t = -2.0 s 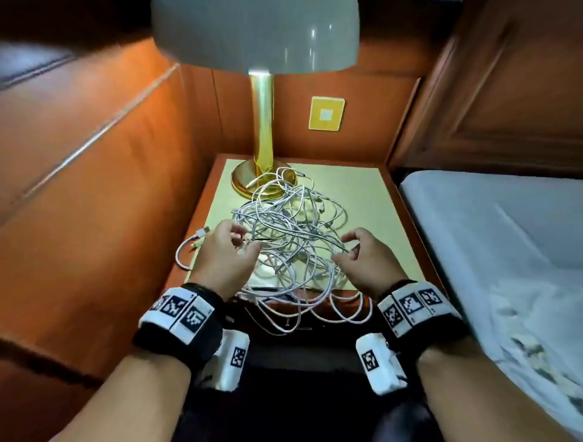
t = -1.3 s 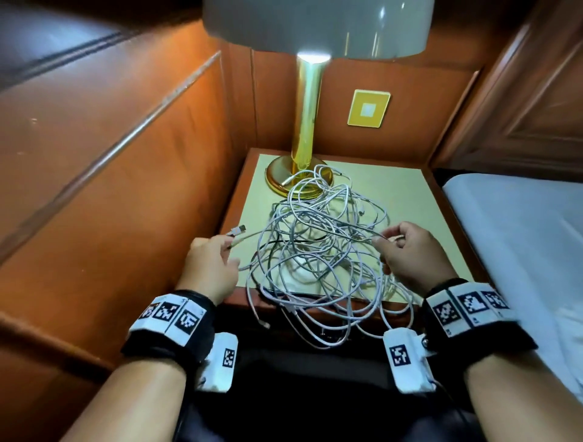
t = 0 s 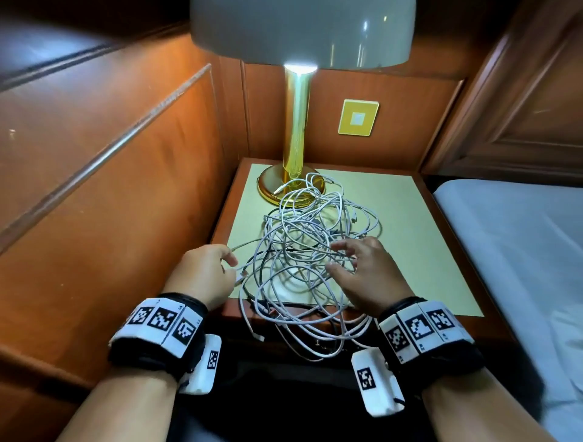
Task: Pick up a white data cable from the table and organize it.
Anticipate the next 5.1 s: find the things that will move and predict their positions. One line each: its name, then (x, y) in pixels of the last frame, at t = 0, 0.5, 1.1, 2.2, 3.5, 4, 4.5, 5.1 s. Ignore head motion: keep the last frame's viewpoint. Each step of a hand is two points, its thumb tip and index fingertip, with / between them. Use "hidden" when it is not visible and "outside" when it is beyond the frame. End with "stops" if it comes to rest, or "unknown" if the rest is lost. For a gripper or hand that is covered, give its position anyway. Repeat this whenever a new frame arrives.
white data cable: hidden hidden (413, 210) (466, 276) (502, 243) (410, 263) (413, 240) (490, 231)
tangled pile of white cables: (305, 255) (309, 257) (324, 254) (338, 254) (326, 245) (334, 248) (328, 241) (335, 256)
left hand: (233, 266)/(237, 266) (246, 245)/(248, 238) (292, 278)/(286, 259) (377, 299)/(362, 267) (348, 292)/(361, 282) (371, 287)/(377, 282) (365, 279)/(365, 271) (416, 303)/(398, 255)
right hand: (325, 262)/(329, 246) (339, 259)/(343, 246) (434, 219)/(426, 220) (436, 291)/(446, 281) outside/(573, 256) (404, 280)/(411, 274) (398, 238)/(409, 216) (529, 229)/(520, 221)

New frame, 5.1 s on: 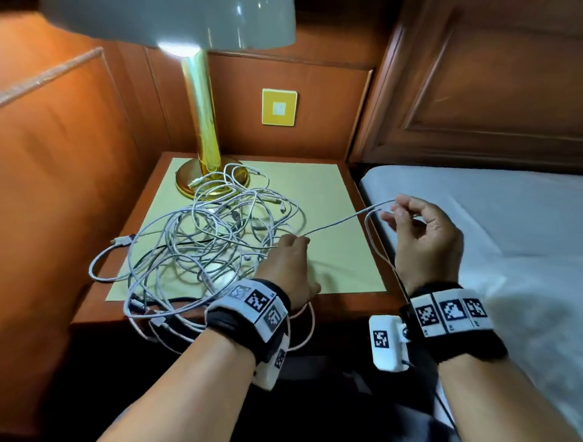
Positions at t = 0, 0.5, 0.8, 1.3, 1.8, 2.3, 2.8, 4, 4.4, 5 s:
white data cable: (373, 210) (327, 216) (316, 224) (310, 224) (302, 226) (301, 226) (354, 214) (393, 317) (329, 364) (265, 358)
left hand: (319, 285)/(306, 240) (296, 298)/(297, 271) (292, 305)/(286, 286) (287, 312)/(280, 291) (283, 316)/(278, 295) (281, 317)/(275, 295) (288, 294)/(281, 278) (300, 280)/(324, 269) (300, 375)/(298, 326) (216, 362)/(211, 352)
right hand: (403, 205)/(397, 198) (312, 246)/(305, 226) (306, 253)/(297, 217) (304, 252)/(291, 222) (297, 255)/(284, 222) (302, 251)/(296, 235) (375, 217)/(365, 230) (325, 267)/(345, 326) (286, 360)/(296, 347) (239, 371)/(223, 365)

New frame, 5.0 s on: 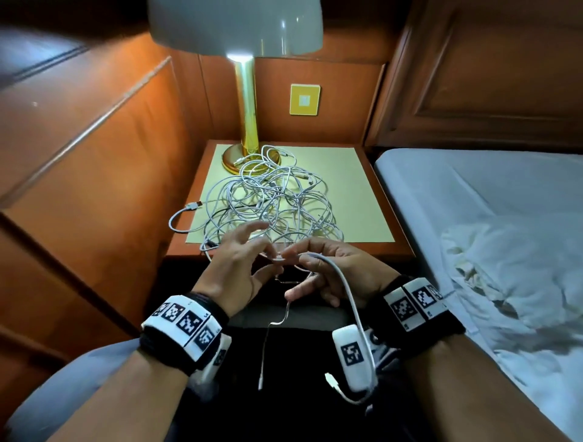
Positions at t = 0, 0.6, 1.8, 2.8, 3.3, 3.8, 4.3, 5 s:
white data cable: (310, 257) (272, 247) (278, 245) (273, 235) (275, 233) (279, 240) (271, 244) (267, 239)
left hand: (275, 266)/(273, 258) (228, 217)/(231, 199) (274, 248)/(277, 228) (259, 212)/(269, 220) (260, 212)/(255, 211) (267, 236)/(269, 229) (266, 220)/(265, 229) (250, 207)/(256, 212)
right hand: (297, 254)/(286, 253) (287, 238)/(270, 264) (286, 238)/(281, 252) (286, 223)/(279, 234) (294, 225)/(284, 237) (305, 222)/(297, 231) (288, 220)/(288, 233) (284, 227)/(281, 234)

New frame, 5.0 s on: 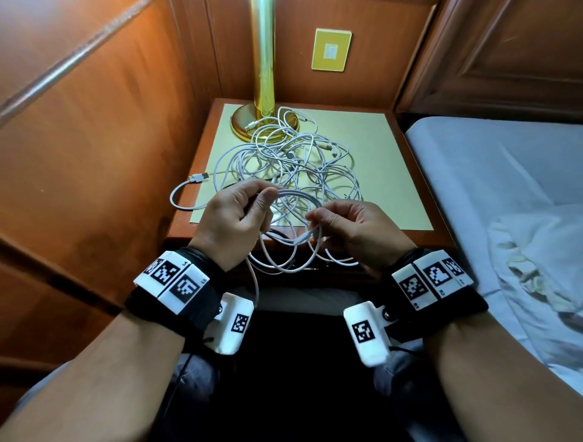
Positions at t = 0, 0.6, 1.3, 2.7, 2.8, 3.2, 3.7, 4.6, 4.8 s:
white data cable: (291, 228) (295, 222) (317, 242) (305, 244) (304, 243) (304, 236) (304, 233) (302, 249) (306, 250)
left hand: (271, 188)/(277, 193) (278, 194)/(283, 192) (289, 209)/(285, 202) (293, 228)/(285, 217) (292, 226)/(286, 209) (291, 229)/(296, 204) (294, 216)/(305, 194) (296, 213)/(288, 196) (305, 235)/(297, 226)
right hand: (313, 214)/(308, 221) (315, 221)/(306, 228) (318, 207)/(313, 230) (318, 199)/(326, 224) (319, 202)/(316, 220) (322, 202)/(310, 209) (331, 185)/(340, 219) (300, 206)/(311, 243) (309, 201)/(327, 232)

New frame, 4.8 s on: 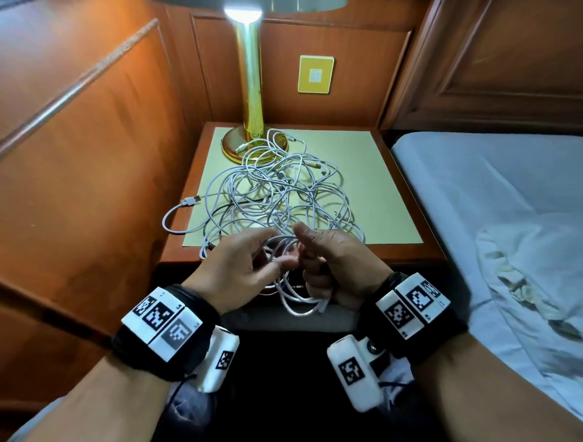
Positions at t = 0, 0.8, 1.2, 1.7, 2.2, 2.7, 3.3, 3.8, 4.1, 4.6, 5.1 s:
white data cable: (297, 272) (301, 253) (291, 255) (293, 250) (296, 248) (297, 245) (302, 239) (299, 235) (305, 239) (299, 255) (296, 252)
left hand: (295, 257)/(288, 247) (267, 232)/(274, 226) (273, 227)/(277, 222) (278, 250)/(267, 229) (280, 234)/(276, 227) (290, 247)/(282, 224) (279, 225)/(280, 216) (266, 216)/(266, 208) (274, 232)/(274, 231) (281, 237)/(282, 235) (279, 230)/(276, 229)
right hand: (298, 224)/(317, 253) (315, 217)/(317, 230) (301, 219)/(298, 232) (303, 219)/(301, 229) (311, 212)/(307, 223) (307, 214)/(300, 224) (309, 216)/(308, 216) (316, 213)/(307, 217) (318, 210)/(311, 218) (300, 226)/(302, 246) (306, 216)/(299, 220)

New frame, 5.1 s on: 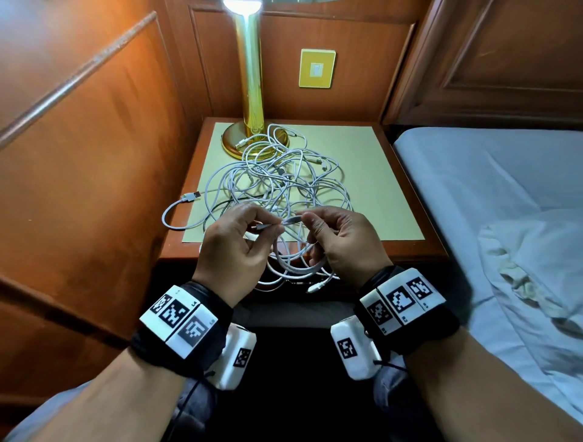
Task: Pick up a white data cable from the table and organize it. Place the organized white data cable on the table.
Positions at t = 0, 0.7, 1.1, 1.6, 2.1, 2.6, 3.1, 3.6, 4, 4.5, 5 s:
white data cable: (296, 248) (309, 225) (297, 241) (291, 234) (286, 231) (295, 224) (363, 195) (415, 214) (416, 218) (407, 220) (407, 220)
left hand: (278, 226)/(275, 225) (257, 216)/(253, 218) (301, 242)/(287, 230) (272, 228)/(274, 230) (272, 217)/(274, 212) (265, 212)/(263, 205) (303, 193)/(302, 191) (366, 194)/(365, 197) (387, 201)/(383, 207) (378, 204)/(377, 210) (340, 191)/(338, 196)
right hand: (306, 212)/(299, 216) (332, 202)/(334, 203) (307, 216)/(307, 214) (302, 219)/(296, 209) (307, 223)/(299, 212) (315, 222)/(321, 205) (381, 197)/(387, 182) (427, 219)/(432, 216) (427, 220)/(440, 225) (437, 226)/(435, 236) (431, 212)/(432, 224)

